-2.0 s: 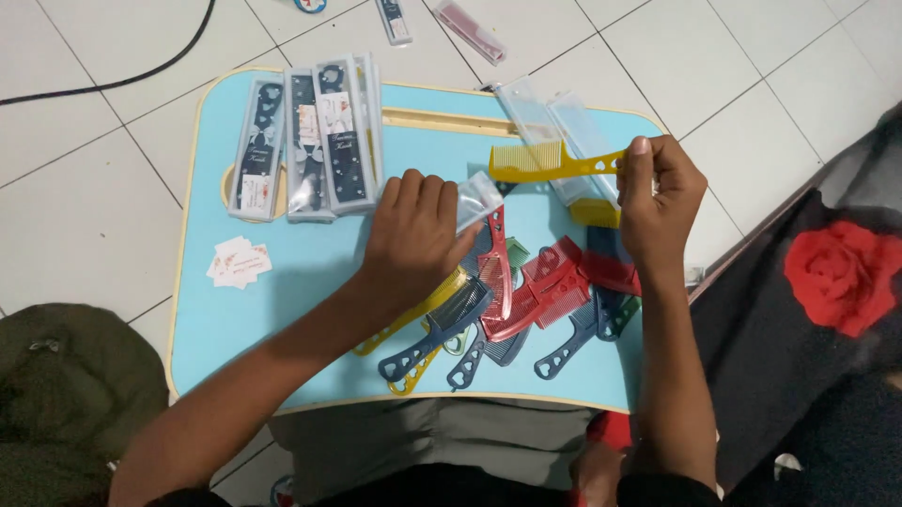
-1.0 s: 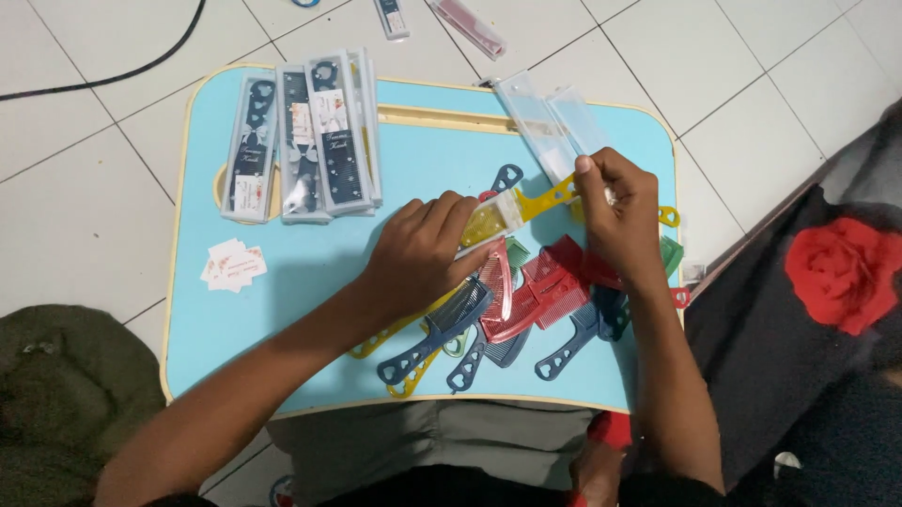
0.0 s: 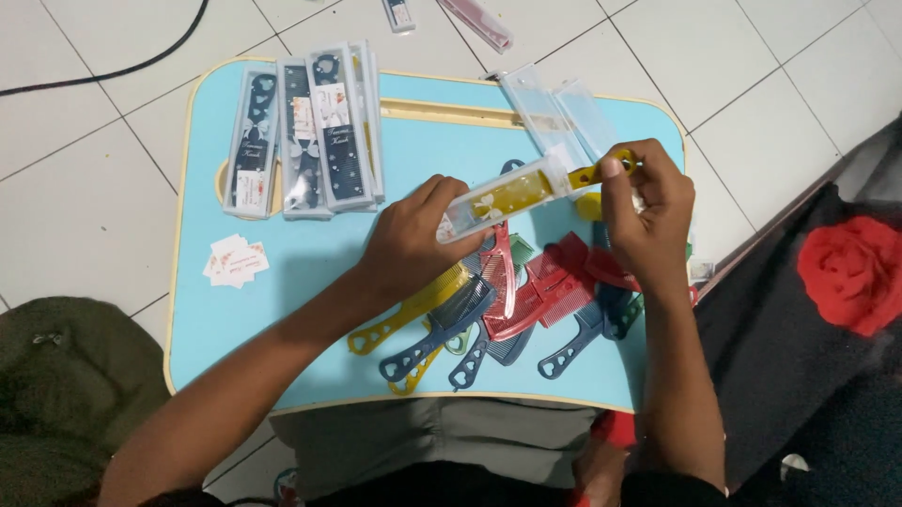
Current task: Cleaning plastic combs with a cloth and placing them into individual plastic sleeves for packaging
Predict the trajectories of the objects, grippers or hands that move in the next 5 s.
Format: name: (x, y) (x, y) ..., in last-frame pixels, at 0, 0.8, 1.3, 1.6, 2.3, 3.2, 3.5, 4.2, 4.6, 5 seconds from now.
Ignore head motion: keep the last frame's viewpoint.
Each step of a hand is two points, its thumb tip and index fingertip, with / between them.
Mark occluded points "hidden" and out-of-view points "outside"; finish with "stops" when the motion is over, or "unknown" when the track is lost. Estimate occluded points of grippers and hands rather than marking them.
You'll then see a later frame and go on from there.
yellow comb: (547, 184) (510, 204) (504, 202) (504, 202) (502, 202) (505, 208) (505, 207) (505, 205) (510, 211) (509, 221)
clear plastic comb case: (503, 199) (507, 199) (504, 198) (507, 198) (503, 197) (506, 204) (505, 203) (507, 201) (512, 205) (511, 221)
crumpled white cloth: (637, 201) (612, 209) (612, 187) (593, 197) (608, 206) (621, 205) (616, 202) (617, 193) (613, 206) (611, 218)
left hand: (484, 227)/(474, 191) (483, 226)/(478, 181) (485, 228)/(473, 182) (485, 227)/(476, 183) (486, 225)/(473, 187) (486, 230)/(475, 192) (485, 227)/(474, 192) (489, 231)/(478, 190) (497, 241)/(494, 180) (492, 247)/(508, 193)
right hand: (612, 157)/(599, 164) (575, 171)/(562, 180) (569, 170)/(571, 170) (540, 185)/(546, 187) (550, 176)/(561, 172) (564, 181)/(569, 179) (574, 177)/(568, 182) (575, 175)/(570, 174) (555, 203)/(570, 140) (549, 224)/(551, 197)

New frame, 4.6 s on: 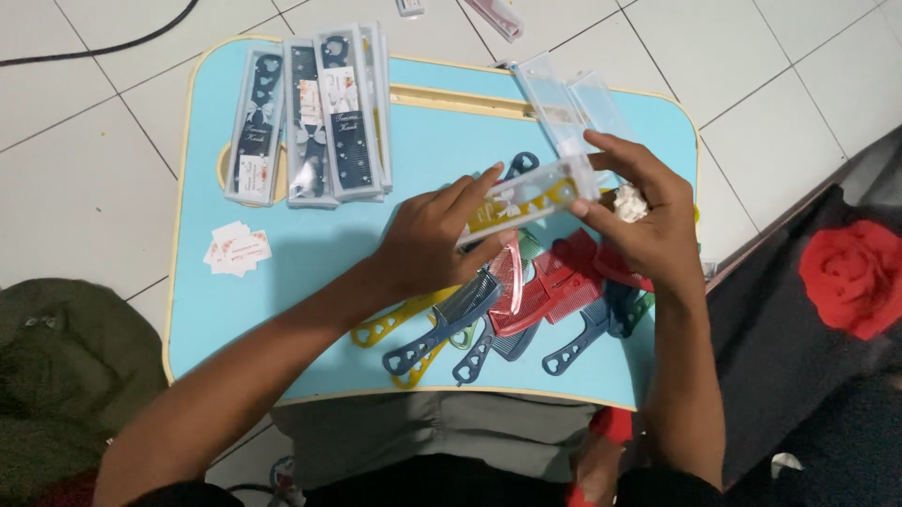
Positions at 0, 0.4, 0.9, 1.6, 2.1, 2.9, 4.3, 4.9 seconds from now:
yellow comb: (521, 206) (520, 216) (518, 219) (524, 212) (528, 203) (214, 73) (276, 81) hidden
clear plastic comb case: (524, 200) (523, 216) (518, 217) (524, 212) (528, 203) (211, 74) (272, 84) hidden
crumpled white cloth: (629, 204) (626, 216) (638, 216) (636, 214) (630, 212) (621, 194) (601, 202) (601, 199)
packaged navy comb: (347, 110) (347, 110) (347, 110) (347, 110) (347, 110) (347, 110) (343, 92) (248, 112)
left hand: (507, 236)/(507, 174) (503, 242)/(521, 187) (485, 236)/(522, 195) (483, 219)/(514, 239) (489, 216)/(506, 261) (238, 113)/(180, 55) (378, 141)/(326, 81) (287, 141)/(228, 81)
right hand: (569, 199)/(587, 135) (562, 221)/(565, 193) (601, 203)/(574, 187) (586, 185)/(581, 177) (573, 174)/(581, 166) (578, 159)/(572, 163) (562, 173)/(563, 180) (563, 169)/(566, 174)

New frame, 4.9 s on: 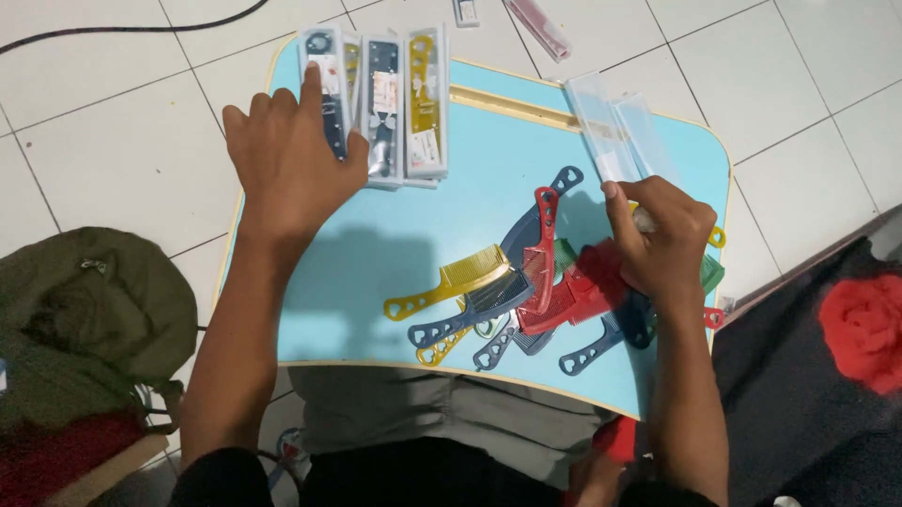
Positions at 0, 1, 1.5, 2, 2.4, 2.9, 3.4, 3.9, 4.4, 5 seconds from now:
crumpled white cloth: (643, 218) (640, 223) (637, 222) (638, 221) (637, 219) (638, 221) (641, 221) (645, 219) (661, 220) (701, 205)
packaged navy comb: (326, 99) (338, 102) (340, 102) (342, 102) (338, 99) (315, 87) (305, 87) stops
packaged navy comb: (383, 108) (391, 104) (391, 106) (392, 106) (386, 103) (365, 92) (357, 92) stops
packaged yellow comb: (424, 103) (429, 105) (430, 106) (432, 105) (427, 103) (405, 94) (397, 94) stops
left hand: (349, 131)/(305, 68) (456, 157)/(434, 88) (449, 163)/(429, 87) (452, 165)/(431, 86) (445, 167)/(425, 84) (420, 161)/(404, 76) (410, 163)/(396, 78) (424, 152)/(392, 71) (445, 149)/(391, 50) (540, 233)/(541, 188)
right hand: (609, 186)/(610, 192) (607, 194)/(608, 203) (605, 194)/(607, 202) (607, 193)/(607, 199) (607, 192)/(609, 198) (607, 193)/(609, 199) (610, 193)/(612, 199) (615, 192)/(615, 197) (628, 187)/(628, 193) (663, 186)/(684, 182)

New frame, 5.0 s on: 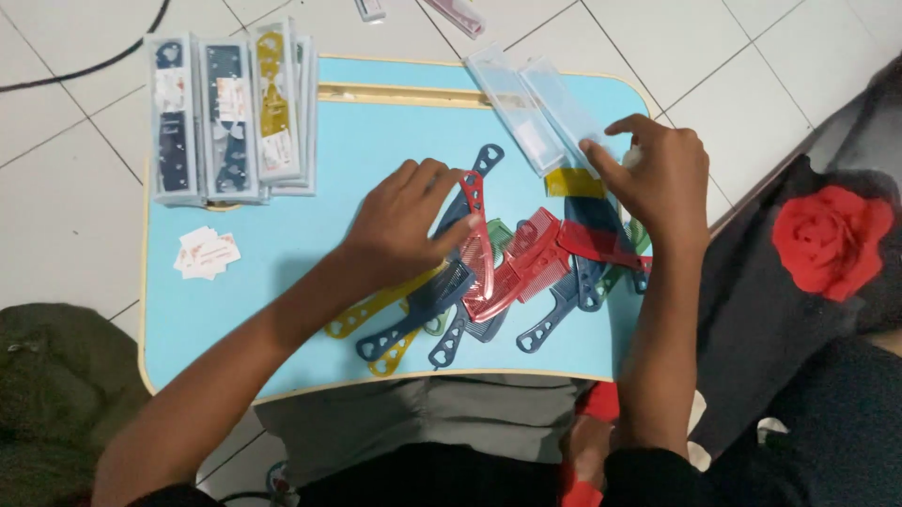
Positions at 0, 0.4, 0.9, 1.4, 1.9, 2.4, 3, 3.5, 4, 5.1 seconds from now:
red comb: (479, 235) (479, 235) (479, 231) (470, 236) (482, 214) (463, 191) (456, 181) stops
crumpled white cloth: (633, 158) (613, 181) (508, 226) (517, 240) (577, 200) (536, 185) (464, 202) (460, 205) (473, 221) (491, 185)
left hand: (471, 218)/(462, 173) (453, 213)/(460, 177) (446, 205)/(456, 177) (467, 236)/(470, 223) (451, 216)/(443, 224) (447, 204)/(462, 204) (449, 209)/(467, 200) (447, 209)/(462, 203) (442, 197)/(457, 189) (445, 202)/(465, 188)
right hand: (591, 147)/(613, 138) (568, 183)/(580, 175) (478, 217)/(501, 229) (483, 243)/(483, 246) (527, 193)/(546, 217) (538, 178)/(534, 168) (463, 204)/(457, 192) (468, 204)/(460, 196) (478, 216)/(471, 216) (485, 179)/(482, 169)

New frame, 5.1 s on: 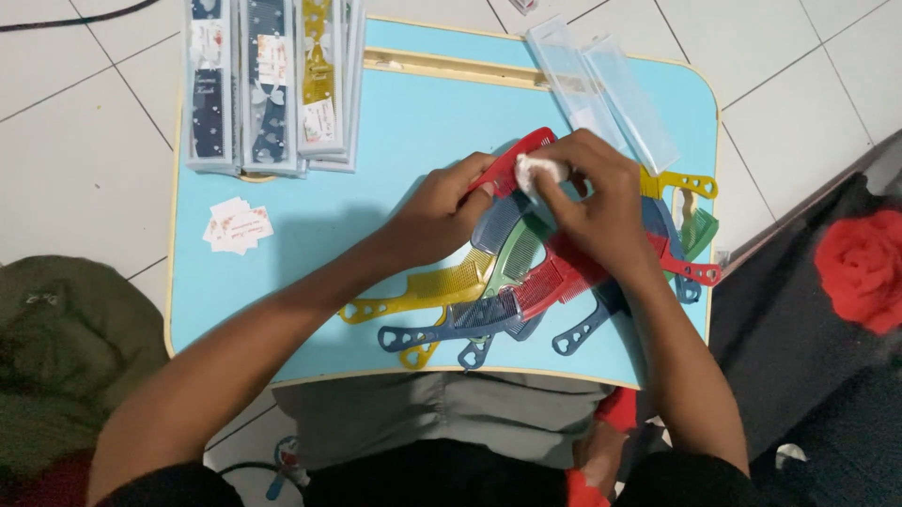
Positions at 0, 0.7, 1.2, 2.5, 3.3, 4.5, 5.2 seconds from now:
red comb: (505, 166) (511, 175) (511, 175) (510, 170) (510, 159) (518, 186) (514, 172)
crumpled white cloth: (537, 172) (568, 164) (573, 169) (567, 160) (595, 156) (553, 181) (553, 200)
left hand: (486, 186)/(508, 172) (485, 194)/(513, 182) (484, 194)/(513, 189) (487, 192)/(510, 191) (478, 176)/(499, 176) (492, 199)/(504, 203) (490, 186)/(505, 197)
right hand: (532, 165)/(530, 154) (551, 146)/(547, 167) (549, 149)/(541, 168) (540, 151)/(554, 148) (562, 142)/(569, 148) (567, 147)/(558, 132) (553, 170)/(564, 143)

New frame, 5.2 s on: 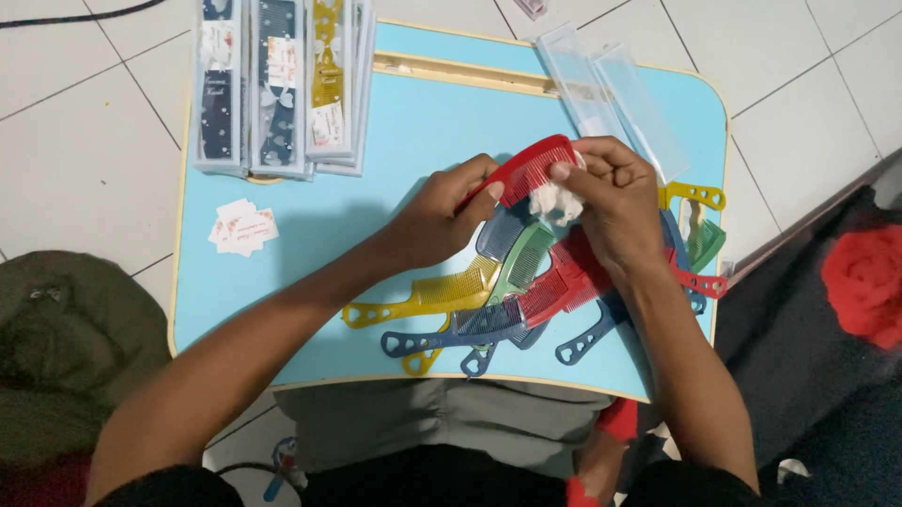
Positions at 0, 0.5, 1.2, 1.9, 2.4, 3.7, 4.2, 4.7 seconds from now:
red comb: (517, 173) (514, 175) (513, 160) (520, 169) (517, 153) (524, 165) (523, 162) (522, 156)
crumpled white cloth: (557, 201) (537, 199) (540, 192) (535, 212) (556, 198) (543, 202) (526, 209) (539, 196)
left hand: (494, 187)/(508, 198) (494, 187)/(501, 203) (480, 179)/(489, 198) (496, 181)/(502, 163) (478, 164)/(499, 161) (489, 176)/(506, 153) (489, 175)/(501, 150) (487, 171)/(495, 173)
right hand: (556, 171)/(568, 144) (544, 177)/(536, 158) (542, 182)/(546, 168) (535, 195)/(540, 184) (539, 173)/(537, 163) (535, 185)/(541, 144) (521, 209)/(511, 182) (523, 186)/(533, 167)

